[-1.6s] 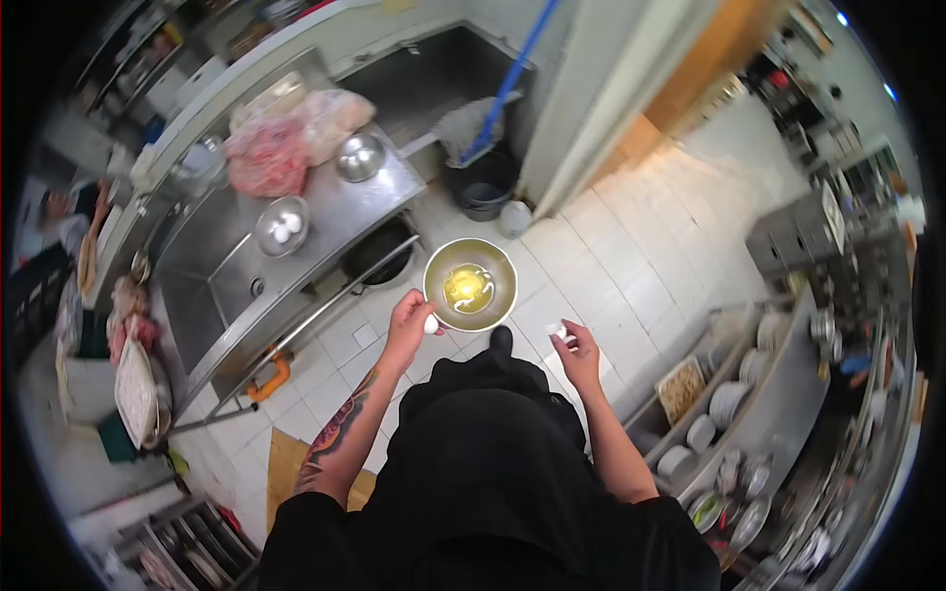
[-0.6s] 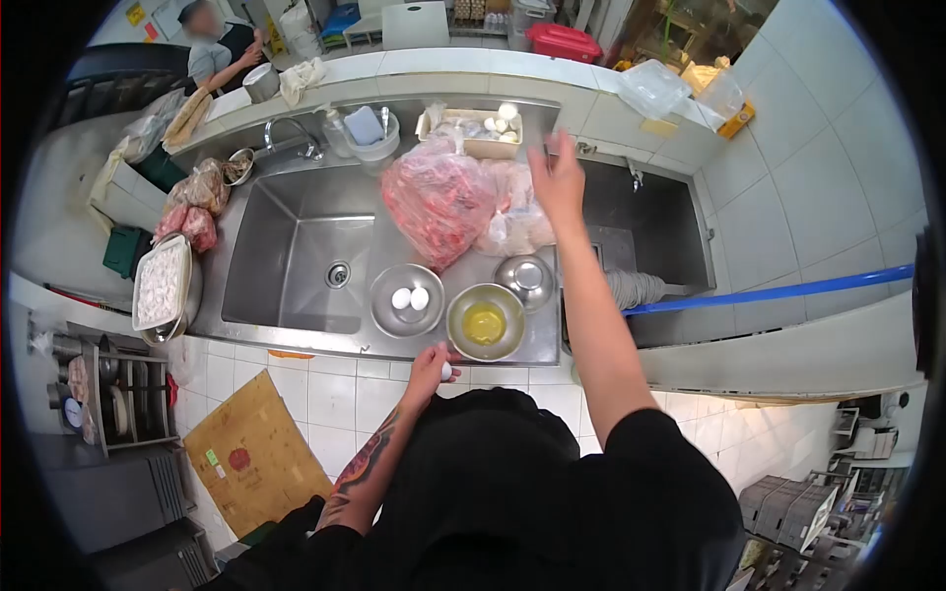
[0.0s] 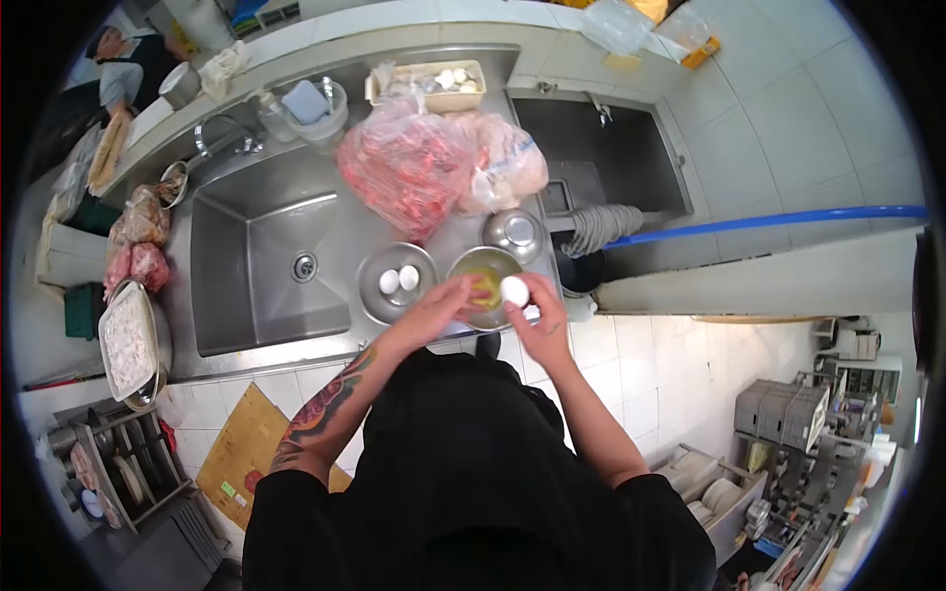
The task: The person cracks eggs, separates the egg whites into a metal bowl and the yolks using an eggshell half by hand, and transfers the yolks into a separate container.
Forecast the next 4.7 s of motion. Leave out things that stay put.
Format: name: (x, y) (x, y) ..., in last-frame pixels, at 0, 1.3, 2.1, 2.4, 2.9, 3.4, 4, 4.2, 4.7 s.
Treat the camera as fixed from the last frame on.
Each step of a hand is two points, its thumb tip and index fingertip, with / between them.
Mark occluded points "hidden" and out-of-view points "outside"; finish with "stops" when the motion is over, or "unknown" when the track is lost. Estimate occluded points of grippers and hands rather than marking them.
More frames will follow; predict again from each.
white egg: (514, 291) (549, 297) (473, 283) (476, 278) (500, 253) (535, 276) (515, 206) (497, 65) (556, 219)
white egg: (409, 278) (413, 278) (403, 278) (405, 275) (400, 268) (406, 292) (409, 300) (403, 298) (416, 302)
white egg: (389, 281) hidden hidden hidden (394, 287) (406, 319) (410, 328) (406, 326) (417, 328)
left hand: (466, 277)/(481, 276) (415, 286)/(415, 262) (410, 286)/(402, 260) (411, 283)/(404, 257) (415, 279)/(402, 254) (400, 287)/(407, 273) (391, 291)/(415, 286) (385, 289)/(409, 280) (411, 297)/(418, 278)
right hand: (510, 299)/(516, 273) (556, 291)/(544, 279) (468, 292)/(473, 270) (472, 288)/(477, 263) (493, 261)/(502, 236) (549, 254)/(524, 259) (532, 178)/(501, 189) (512, 45)/(487, 58) (546, 212)/(547, 203)

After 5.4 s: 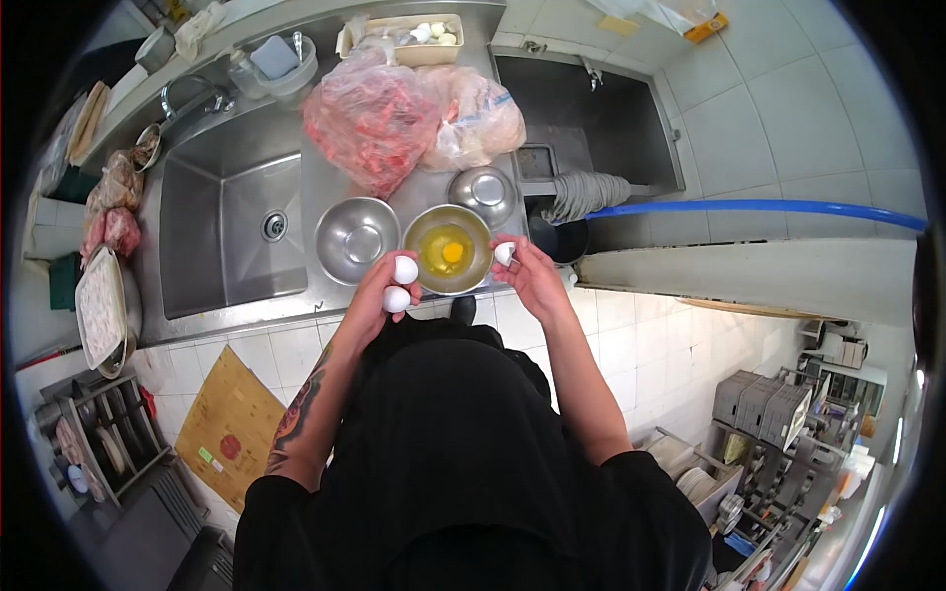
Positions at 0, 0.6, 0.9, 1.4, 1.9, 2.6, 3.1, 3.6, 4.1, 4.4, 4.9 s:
metal bowl of egg whites: (448, 250) (448, 250) (448, 250) (448, 250) (448, 250) (453, 253) (527, 356) (581, 509) (592, 567) (605, 578) (613, 586)
white egg: (506, 254) (505, 239) (507, 246) (506, 258) (519, 258) (534, 371) (556, 450) (585, 566) outside (604, 586) (608, 589)
white egg: (404, 269) (389, 274) (401, 267) (401, 281) (405, 314) (415, 290) (487, 409) (547, 497) (587, 552) (606, 558) (619, 566)
white egg: (395, 298) (384, 302) (395, 298) (394, 308) (399, 335) (409, 303) (461, 372) (537, 510) (571, 559) (592, 565) (607, 571)
left hand: (391, 252)/(415, 253) (372, 259)/(396, 256) (387, 254)/(413, 253) (383, 258)/(413, 264) (397, 285)/(416, 294) (423, 272)/(414, 273) (492, 354)/(483, 349) (564, 505)/(560, 498) (589, 559)/(588, 554) (605, 567)/(605, 562) (615, 575)/(615, 570)
right hand: (522, 235)/(503, 233) (510, 235)/(503, 217) (510, 245)/(505, 230) (502, 266)/(506, 243) (509, 267)/(511, 239) (523, 375)/(538, 354) (547, 457)/(566, 436) (576, 568)/(599, 559) outside outside/(610, 586) outside/(612, 589)

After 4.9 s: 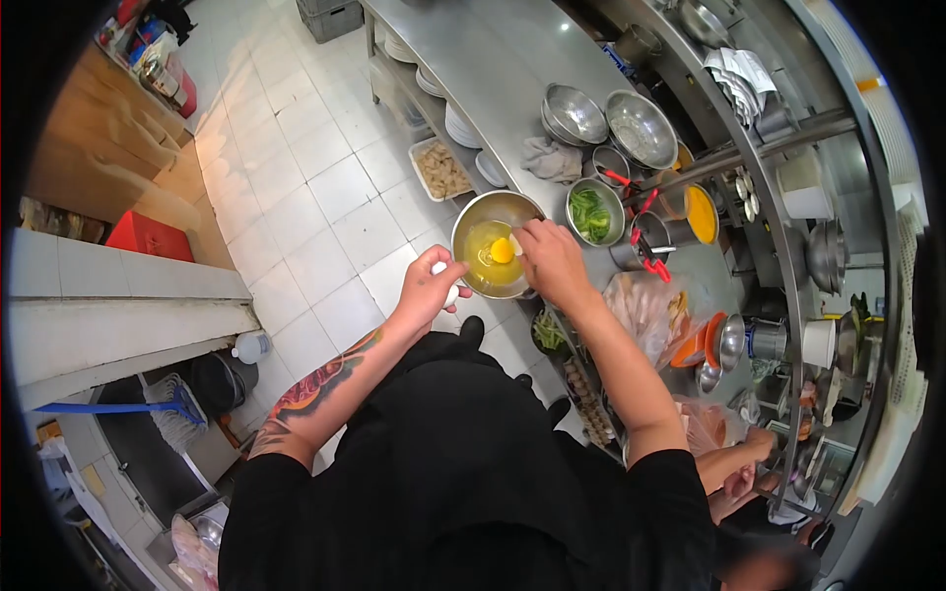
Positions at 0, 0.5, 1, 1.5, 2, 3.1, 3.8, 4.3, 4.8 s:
metal bowl of egg whites: (501, 245) (537, 235) (547, 243) (599, 246) (663, 248) (385, 360) (235, 553) (244, 552) (242, 545)
white egg: (517, 242) (542, 238) (534, 261) (645, 237) (719, 226) (492, 276) (209, 477) outside hidden
white egg: (439, 267) (477, 258) (487, 266) (538, 260) (613, 257) (350, 413) hidden hidden (280, 584)
white egg: (451, 295) (489, 284) (497, 291) (545, 287) (617, 281) (374, 429) (278, 568) (278, 559) (292, 586)
left hand: (465, 262)/(455, 264) (502, 250)/(492, 254) (514, 258)/(501, 263) (563, 255)/(553, 258) (633, 255)/(624, 256) (361, 395)/(355, 397) (258, 567)/(260, 564) (263, 560)/(269, 561) (275, 590)/(272, 579)
right hand: (529, 253)/(519, 231) (552, 246)/(544, 227) (540, 274)/(534, 247) (647, 251)/(647, 221) (711, 221)/(718, 212) (487, 288)/(498, 259) (216, 481)/(199, 474) outside/(161, 589) (248, 584)/(241, 586)

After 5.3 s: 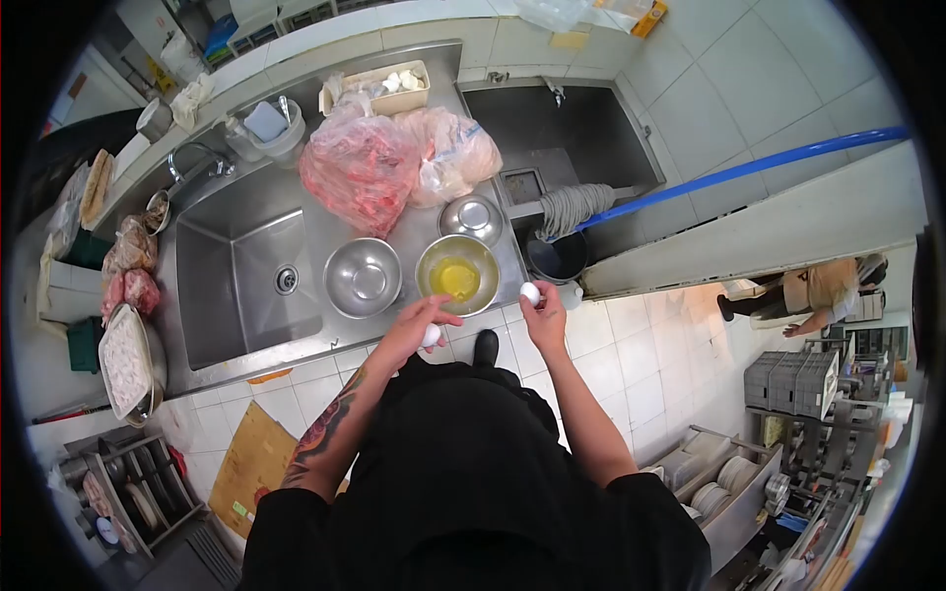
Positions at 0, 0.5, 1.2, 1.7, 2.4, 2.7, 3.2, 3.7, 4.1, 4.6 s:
white egg: (531, 294) (521, 297) (449, 272) (447, 268) (446, 267) (443, 264) (468, 237) (469, 224) (410, 71) hidden
white egg: (430, 335) (409, 352) (402, 352) (394, 348) (393, 340) (392, 343) (383, 347) (377, 346) (379, 326) (456, 270)
left hand: (434, 292)/(451, 294) (408, 314)/(422, 317) (393, 315)/(411, 315) (379, 312)/(402, 311) (379, 306)/(400, 299) (375, 306)/(392, 292) (365, 308)/(383, 292) (357, 317)/(380, 308) (372, 313)/(380, 293) (426, 252)/(444, 231)
right hand: (523, 293)/(532, 279) (516, 299)/(521, 280) (446, 281)/(447, 261) (444, 277)/(450, 261) (442, 272)/(447, 257) (442, 269)/(443, 253) (464, 246)/(463, 224) (457, 222)/(463, 210) (420, 53)/(431, 56) (449, 279)/(449, 250)

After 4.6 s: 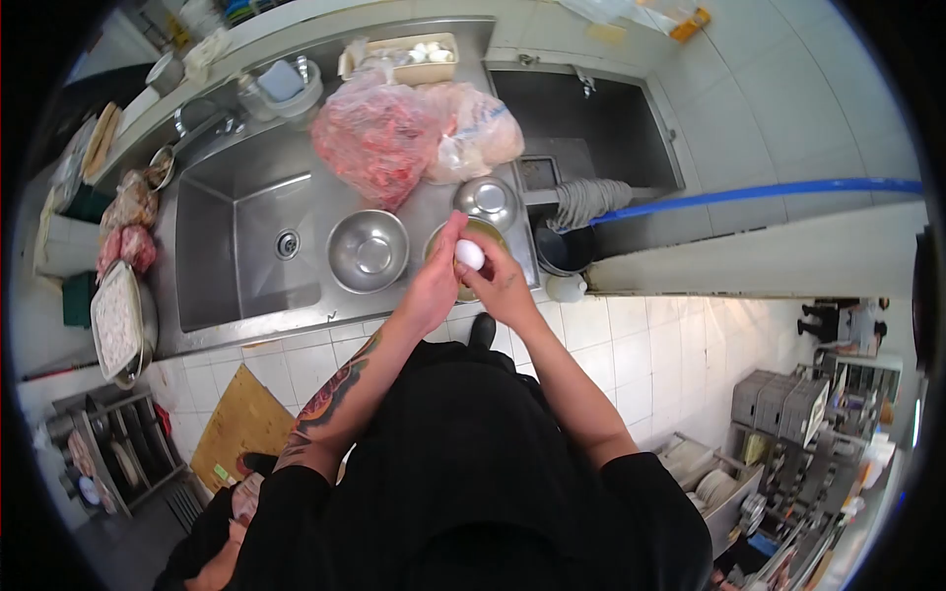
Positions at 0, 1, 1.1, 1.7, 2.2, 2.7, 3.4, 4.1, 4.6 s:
white egg: (469, 254) (533, 280) (536, 274) (447, 258) (444, 253) (442, 253) (462, 196) (493, 233) (480, 110)
left hand: (440, 233)/(460, 212) (375, 288)/(399, 279) (370, 286)/(394, 275) (358, 297)/(382, 281) (351, 299)/(373, 281) (356, 298)/(373, 276) (360, 295)/(378, 273) (391, 297)/(413, 286) (384, 297)/(405, 284)
right hand: (460, 263)/(463, 233) (526, 282)/(532, 264) (539, 269)/(538, 253) (445, 265)/(446, 243) (440, 261)/(444, 243) (437, 262)/(441, 242) (449, 205)/(462, 174) (523, 204)/(483, 214) (510, 83)/(472, 83)

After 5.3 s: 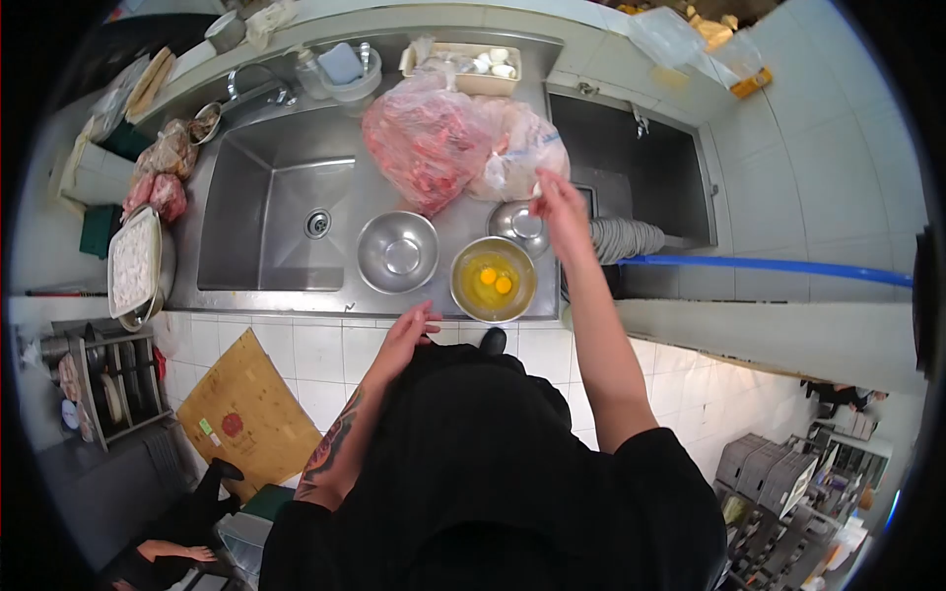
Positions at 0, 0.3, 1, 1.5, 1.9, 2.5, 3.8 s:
metal bowl of egg whites: (492, 281) (493, 280) (459, 314) (388, 429) (401, 518) (439, 578) (440, 524)
white egg: (538, 189) (559, 290) (490, 288) (374, 442) (402, 528) (488, 312) (626, 174)
left hand: (420, 309)/(431, 297) (468, 288)/(463, 278) (434, 328)/(434, 298) (391, 447)/(368, 427) (415, 525)/(397, 517) (453, 584)/(439, 579) (451, 534)/(447, 522)
right hand: (544, 173)/(535, 172) (569, 274)/(558, 276) (488, 279)/(480, 263) (355, 440)/(357, 441) (383, 533)/(391, 529) (480, 307)/(459, 283) (630, 159)/(619, 115)

